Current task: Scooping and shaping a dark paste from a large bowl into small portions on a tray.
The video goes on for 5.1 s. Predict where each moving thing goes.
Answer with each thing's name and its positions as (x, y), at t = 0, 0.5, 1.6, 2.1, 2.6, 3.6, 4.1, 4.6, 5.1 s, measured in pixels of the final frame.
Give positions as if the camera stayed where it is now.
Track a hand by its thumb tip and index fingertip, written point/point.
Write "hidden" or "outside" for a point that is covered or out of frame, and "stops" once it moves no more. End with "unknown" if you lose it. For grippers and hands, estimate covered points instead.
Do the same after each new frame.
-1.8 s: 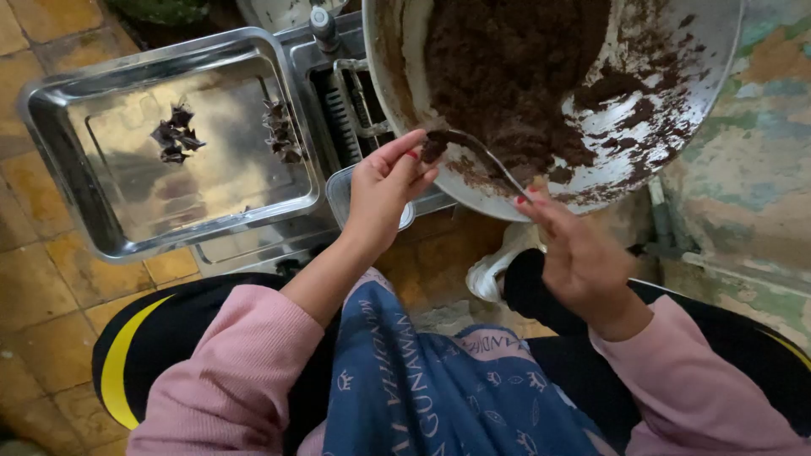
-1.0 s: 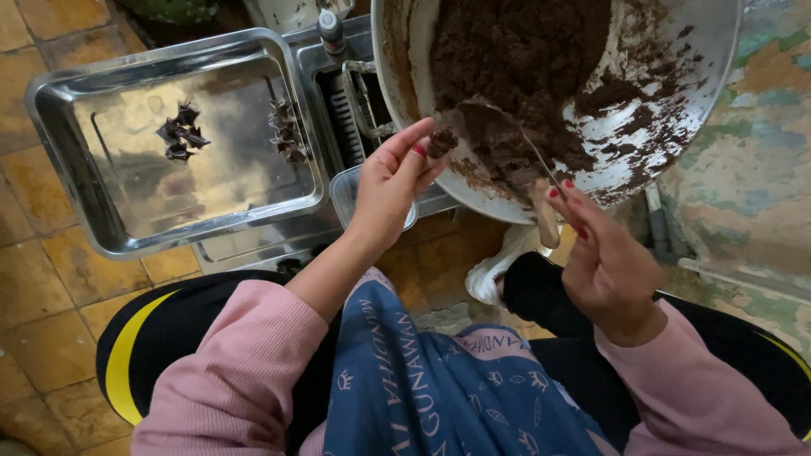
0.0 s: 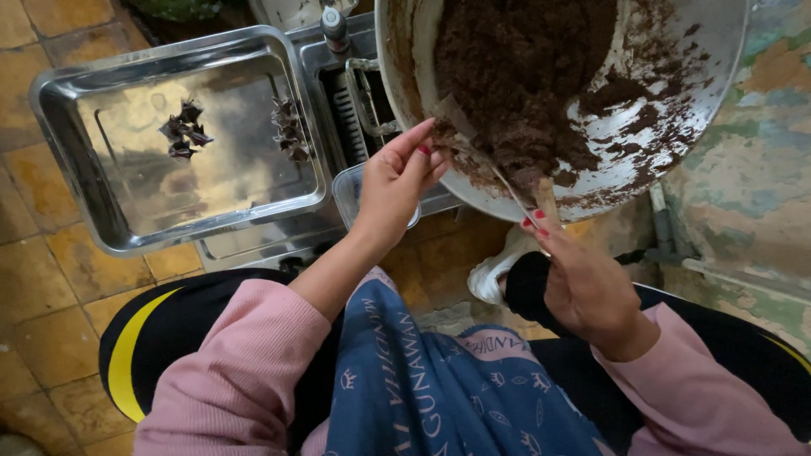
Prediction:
dark paste portion in clear wrapper: (445, 132) (447, 135) (500, 210) (490, 212) (503, 218) (507, 216) stops
left hand: (425, 148)/(432, 119) (425, 155)/(432, 125) (478, 214)/(501, 191) (478, 217)/(490, 196) (495, 227)/(497, 187) (508, 230)/(503, 190) (508, 224)/(505, 191) (506, 224)/(506, 186) (515, 228)/(512, 193)
right hand: (556, 269)/(541, 235) (551, 258)/(532, 216) (530, 195)/(521, 181) (504, 219)/(499, 211) (521, 219)/(515, 213) (503, 228)/(515, 210) (502, 226)/(517, 203) (515, 224)/(527, 192) (513, 225)/(527, 197)

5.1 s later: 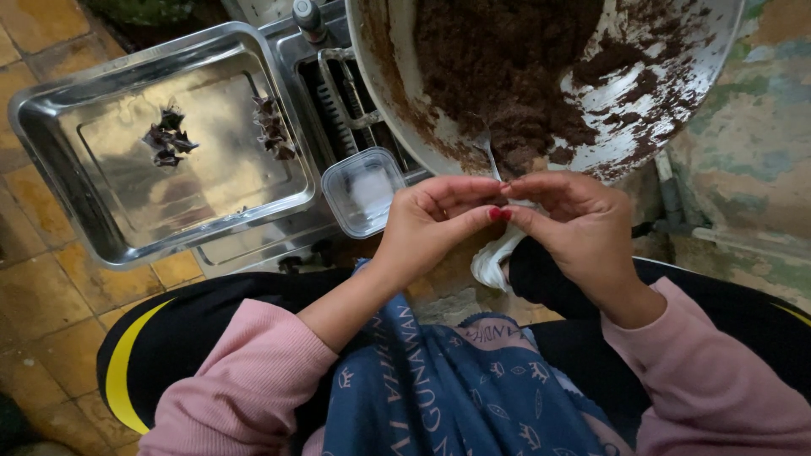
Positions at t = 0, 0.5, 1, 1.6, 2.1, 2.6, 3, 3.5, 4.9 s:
left hand: (503, 216)/(498, 178) (499, 215)/(497, 169) (500, 216)/(499, 170) (493, 201)/(487, 163) (489, 197)/(480, 161) (495, 210)/(488, 169) (497, 213)/(492, 174) (498, 211)/(496, 172) (485, 198)/(478, 162)
right hand: (501, 212)/(514, 182) (511, 200)/(525, 179) (509, 202)/(522, 180) (506, 204)/(524, 167) (509, 198)/(518, 178) (495, 210)/(512, 187) (490, 212)/(506, 194) (487, 212)/(500, 199) (496, 221)/(503, 186)

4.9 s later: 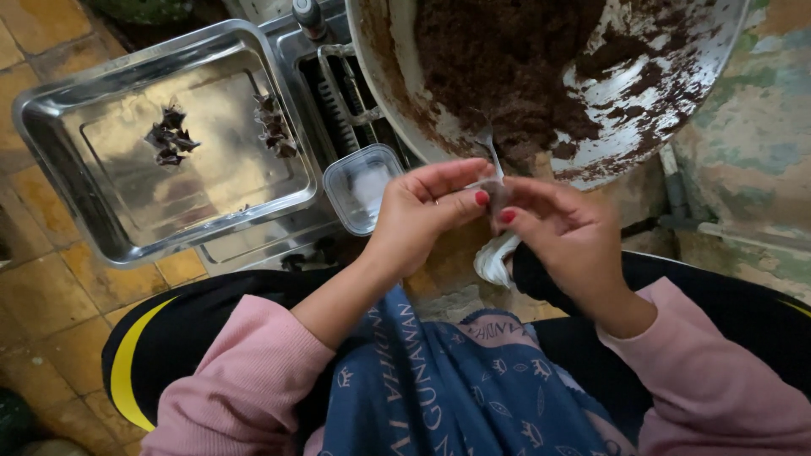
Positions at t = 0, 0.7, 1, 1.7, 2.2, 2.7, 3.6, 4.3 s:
dark paste portion in clear wrapper: (493, 198) (495, 194) (498, 193) (512, 202) (512, 198) (514, 199) (507, 192) (512, 188)
left hand: (487, 194)/(480, 158) (496, 206)/(484, 166) (494, 200)/(486, 178) (505, 212)/(511, 205) (508, 229)/(488, 185) (512, 218)/(514, 205) (488, 205)/(484, 185) (493, 201)/(490, 191)
right hand: (498, 218)/(505, 182) (496, 207)/(508, 191) (499, 205)/(510, 196) (511, 207)/(521, 198) (517, 202)/(531, 195) (518, 207)/(523, 201) (513, 214)/(530, 187) (524, 206)/(530, 195)

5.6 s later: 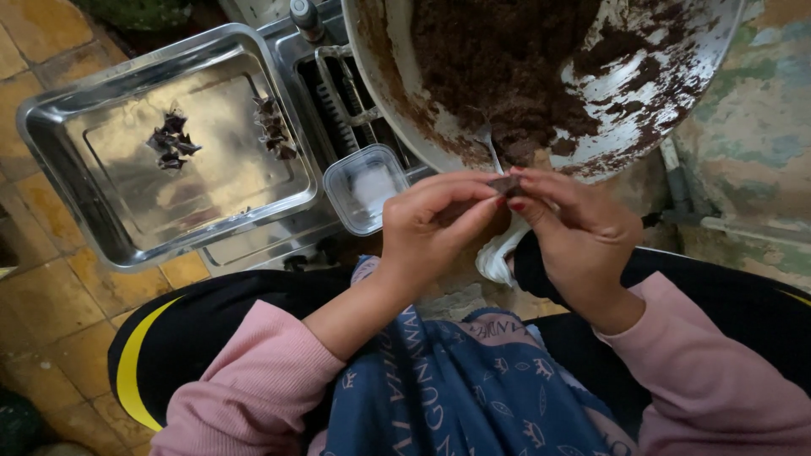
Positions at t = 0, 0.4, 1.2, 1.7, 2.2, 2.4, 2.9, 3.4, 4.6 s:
left hand: (497, 202)/(496, 194) (498, 204)/(496, 192) (500, 215)/(499, 185) (496, 208)/(492, 180) (495, 207)/(498, 190) (496, 209)/(500, 193) (495, 211)/(493, 193) (500, 218)/(497, 187) (488, 217)/(485, 174)
right hand: (512, 198)/(522, 186) (507, 202)/(512, 182) (530, 203)/(535, 165) (518, 217)/(518, 176) (519, 210)/(520, 187) (517, 209)/(518, 185) (508, 217)/(518, 190) (515, 211)/(523, 196) (511, 206)/(516, 181)

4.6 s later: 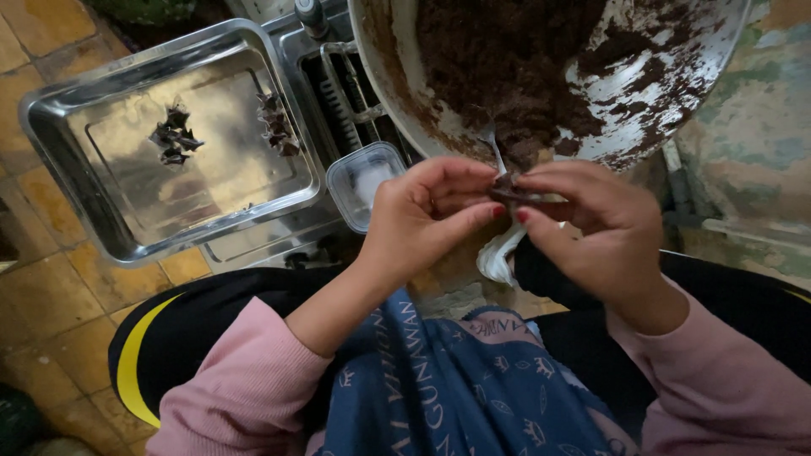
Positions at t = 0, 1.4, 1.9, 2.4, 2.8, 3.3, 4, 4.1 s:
left hand: (495, 218)/(493, 174) outside outside (25, 85)/outside (275, 185)/(272, 164) (406, 271)/(414, 242) (410, 298)/(413, 272) (410, 293)/(411, 269)
right hand: (517, 207)/(523, 182) (226, 70)/(240, 75) (245, 79)/(248, 74) (310, 173)/(309, 172) (432, 223)/(445, 220) (427, 227)/(418, 210) (369, 183)/(369, 179) (368, 179)/(373, 183)

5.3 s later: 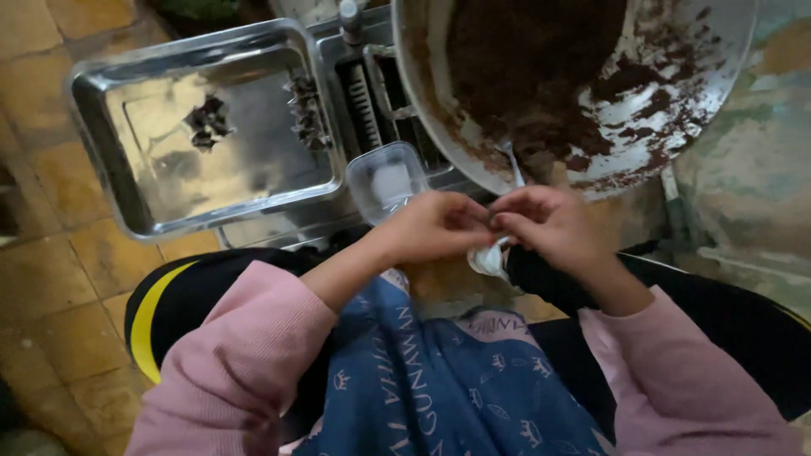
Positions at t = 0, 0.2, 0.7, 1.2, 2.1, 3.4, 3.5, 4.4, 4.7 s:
metal spoon: (513, 162) (513, 162) (515, 158) (511, 134) (513, 126) (513, 131) (514, 131) (595, 111) (609, 108)
clear plastic wrapper sheet: (488, 218) (481, 217) (485, 182) (487, 185) (481, 171) (454, 129) (453, 127) (472, 106) (489, 96)
left hand: (493, 244)/(489, 221) (475, 204)/(480, 205) (473, 189)/(484, 173) (480, 193)/(487, 184) (469, 172)/(485, 166) (444, 138)/(452, 129) (438, 132)/(448, 126) (461, 101)/(464, 117) (460, 97)/(447, 109)
right hand: (497, 217)/(492, 205) (526, 199)/(516, 187) (528, 192)/(526, 176) (516, 163)/(517, 144) (528, 152)/(526, 136) (548, 149)/(534, 135) (559, 143)/(543, 132) (667, 140)/(637, 132) (685, 135)/(660, 126)

